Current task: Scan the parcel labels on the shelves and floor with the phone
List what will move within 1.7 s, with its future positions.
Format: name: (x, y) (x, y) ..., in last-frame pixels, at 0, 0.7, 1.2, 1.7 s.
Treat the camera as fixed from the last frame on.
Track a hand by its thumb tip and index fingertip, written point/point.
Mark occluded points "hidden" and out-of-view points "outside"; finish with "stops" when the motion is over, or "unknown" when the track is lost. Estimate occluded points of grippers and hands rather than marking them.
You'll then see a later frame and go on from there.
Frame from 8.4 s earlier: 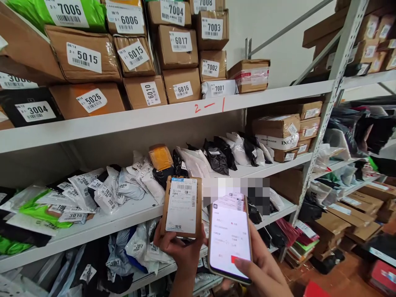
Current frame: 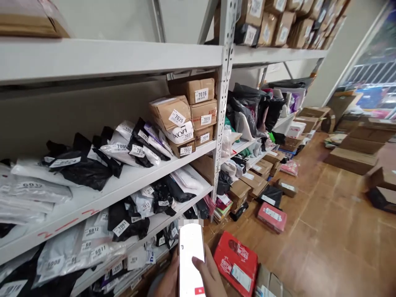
smartphone: (192, 262) outside hidden hidden
left hand: (179, 254)/(192, 239) outside unknown
right hand: (196, 257)/(197, 243) outside unknown

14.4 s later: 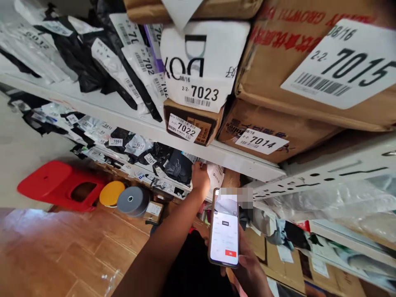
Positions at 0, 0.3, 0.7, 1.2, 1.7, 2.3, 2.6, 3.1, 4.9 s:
smartphone: (225, 229) (227, 235) (223, 230) (225, 230) (220, 226) (207, 188) (209, 185) (211, 185) (198, 227)
white plastic mailer bag: (214, 176) (212, 178) (210, 176) (210, 176) (209, 175) (190, 170) (190, 169) (190, 169) (199, 172)
left hand: (203, 172)/(207, 168) (200, 172)/(203, 168) (197, 172)/(198, 168) (196, 172)/(198, 168) (199, 166)/(192, 164) (191, 159)/(188, 160) (192, 159)/(188, 158) (191, 159)/(188, 158) (149, 212)/(149, 207)
right hand: (240, 256)/(226, 215) (242, 257)/(228, 219) (237, 255)/(225, 214) (239, 255)/(226, 214) (230, 250)/(222, 213) (215, 192)/(208, 181) (225, 185)/(209, 178) (228, 185)/(210, 176) (204, 255)/(199, 210)

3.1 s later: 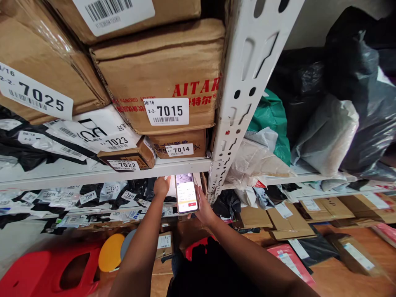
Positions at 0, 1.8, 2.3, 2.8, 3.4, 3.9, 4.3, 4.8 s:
smartphone: (186, 192) (187, 236) (184, 241) (196, 234) (199, 234) (192, 259) outside outside
left hand: (169, 176)/(167, 176) (152, 249)/(150, 245) unknown
right hand: (197, 185)/(184, 184) (197, 257)/(186, 219) (196, 266)/(182, 226) (208, 266)/(194, 220) (201, 245)/(198, 222) (191, 264)/(189, 245) outside/(175, 282) outside

